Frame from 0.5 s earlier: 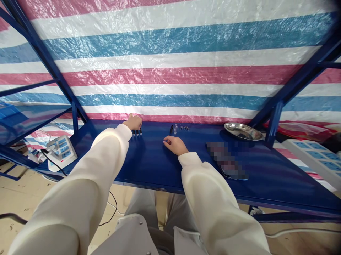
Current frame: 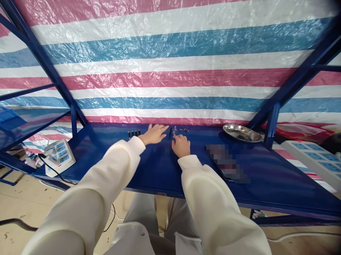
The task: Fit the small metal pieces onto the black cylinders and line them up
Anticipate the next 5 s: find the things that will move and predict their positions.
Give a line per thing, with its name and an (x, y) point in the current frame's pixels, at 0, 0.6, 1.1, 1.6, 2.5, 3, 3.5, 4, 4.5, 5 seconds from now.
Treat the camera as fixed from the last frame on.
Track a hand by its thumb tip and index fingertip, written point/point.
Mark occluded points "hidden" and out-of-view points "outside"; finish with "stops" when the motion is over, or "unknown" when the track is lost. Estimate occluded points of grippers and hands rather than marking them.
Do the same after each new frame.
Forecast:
black cylinder: (170, 132) (170, 133) (158, 140) (158, 142) (157, 140) (159, 137) (161, 140) (161, 140) (160, 138) (147, 131)
small silvery tube: (174, 133) (174, 133) (174, 133) (174, 133) (167, 139) (166, 135) (165, 139) (165, 140) (165, 138) (148, 135)
left hand: (165, 134)/(169, 126) (168, 135)/(172, 131) (162, 139)/(162, 140) (163, 141)/(163, 141) (160, 140)/(161, 140) (159, 137)/(158, 138) (164, 141)/(162, 141) (164, 141)/(162, 142) (163, 138)/(162, 138) (148, 130)/(147, 129)
right hand: (174, 141)/(173, 138) (171, 141)/(172, 136) (170, 139)/(172, 134) (170, 138)/(171, 134) (169, 138)/(168, 136) (173, 131)/(171, 134) (169, 135)/(167, 138) (167, 135)/(165, 139) (166, 134)/(165, 141) (165, 137)/(163, 140)

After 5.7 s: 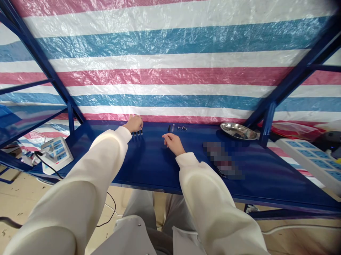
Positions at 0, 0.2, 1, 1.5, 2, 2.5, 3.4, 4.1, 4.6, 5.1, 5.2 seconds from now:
black cylinder: (169, 128) (169, 128) (169, 128) (169, 128) (169, 128) (159, 137) (154, 136) (158, 133) (160, 135) (159, 132) (157, 131)
small silvery tube: (173, 127) (173, 127) (173, 127) (173, 127) (173, 127) (173, 127) (170, 129) (166, 132) (163, 134) (163, 134) (160, 133)
left hand: (140, 129)/(141, 129) (140, 129)/(141, 129) (141, 130)/(143, 127) (164, 133)/(170, 121) (167, 131)/(170, 125) (164, 134)/(162, 138) (159, 132)/(158, 135) (157, 131)/(157, 136) (161, 134)/(160, 136) (162, 134)/(161, 134) (158, 130)/(158, 130)
right hand: (164, 135)/(162, 138) (164, 135)/(162, 138) (164, 135)/(162, 139) (170, 138)/(172, 130) (172, 137)/(173, 131) (169, 136)/(171, 129) (175, 126)/(173, 128) (170, 127)/(169, 130) (164, 131)/(162, 134) (165, 129)/(162, 134) (166, 129)/(161, 133)

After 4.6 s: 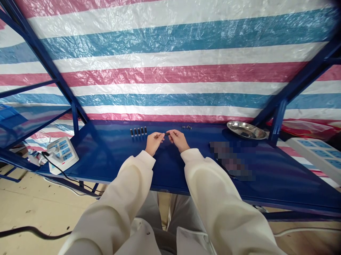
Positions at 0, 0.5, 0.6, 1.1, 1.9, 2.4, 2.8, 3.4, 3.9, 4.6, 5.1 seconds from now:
black cylinder: (165, 135) (164, 132) (162, 131) (149, 128) (149, 129) (149, 129) (149, 129) (149, 129) (149, 129) (149, 128) (153, 130)
small silvery tube: (168, 134) (168, 133) (165, 133) (149, 132) (149, 132) (149, 132) (149, 132) (149, 132) (149, 132) (149, 131) (155, 132)
left hand: (166, 133)/(164, 136) (166, 133)/(166, 133) (162, 129)/(162, 129) (148, 128)/(149, 127) (150, 128)/(149, 125) (164, 136)/(167, 134) (166, 145)/(168, 141) (166, 145)/(169, 141) (165, 143)/(168, 140) (149, 129)/(150, 125) (155, 128)/(155, 130)
right hand: (169, 130)/(167, 133) (170, 128)/(166, 133) (171, 128)/(166, 133) (170, 128)/(165, 133) (169, 129)/(165, 135) (169, 137)/(167, 136) (167, 144)/(166, 139) stops

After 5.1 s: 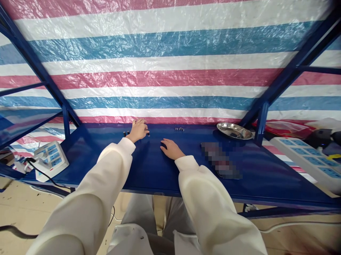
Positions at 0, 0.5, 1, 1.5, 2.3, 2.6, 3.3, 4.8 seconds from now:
black cylinder: (147, 132) (157, 136) (157, 138) (152, 137) (156, 140) (155, 141) (158, 142) (167, 129)
small silvery tube: (149, 135) (162, 136) (163, 138) (164, 136) (161, 138) (160, 137) (161, 137) hidden
left hand: (148, 131)/(149, 132) (158, 137)/(158, 135) (160, 138)/(160, 138) (157, 134)/(155, 135) (161, 138)/(160, 139) (160, 137)/(161, 137) (158, 138)/(162, 138) (158, 140)/(161, 142)
right hand: (161, 146)/(160, 141) (164, 134)/(163, 136) (164, 135)/(164, 137) (167, 134)/(168, 136) (163, 138)/(163, 140) (161, 140)/(161, 142) (158, 143)/(160, 144) (168, 130)/(168, 131)

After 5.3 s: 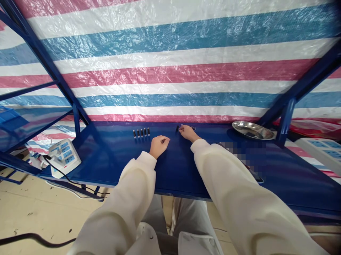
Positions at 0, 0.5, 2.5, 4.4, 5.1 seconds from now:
black cylinder: (149, 131) (149, 131) (169, 137) stops
small silvery tube: (149, 135) (149, 135) (174, 137) stops

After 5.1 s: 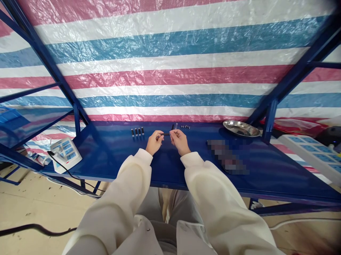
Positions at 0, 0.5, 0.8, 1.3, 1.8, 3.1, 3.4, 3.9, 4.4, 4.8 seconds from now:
black cylinder: (164, 135) (164, 135) (164, 134) (164, 134) (161, 136) (180, 130) (178, 130) (174, 128) stops
small silvery tube: (168, 135) (169, 135) (169, 133) (168, 133) (165, 137) hidden hidden hidden (177, 129) (178, 129)
left hand: (164, 136)/(163, 134) (162, 133)/(162, 139) (162, 133)/(161, 136) (161, 132)/(160, 136) (157, 130)/(156, 137) (159, 133)/(161, 138) stops
right hand: (170, 130)/(171, 133) (169, 131)/(170, 133) (170, 130)/(171, 133) (169, 131)/(170, 134) (165, 138)/(164, 138) (176, 132)/(178, 133) stops

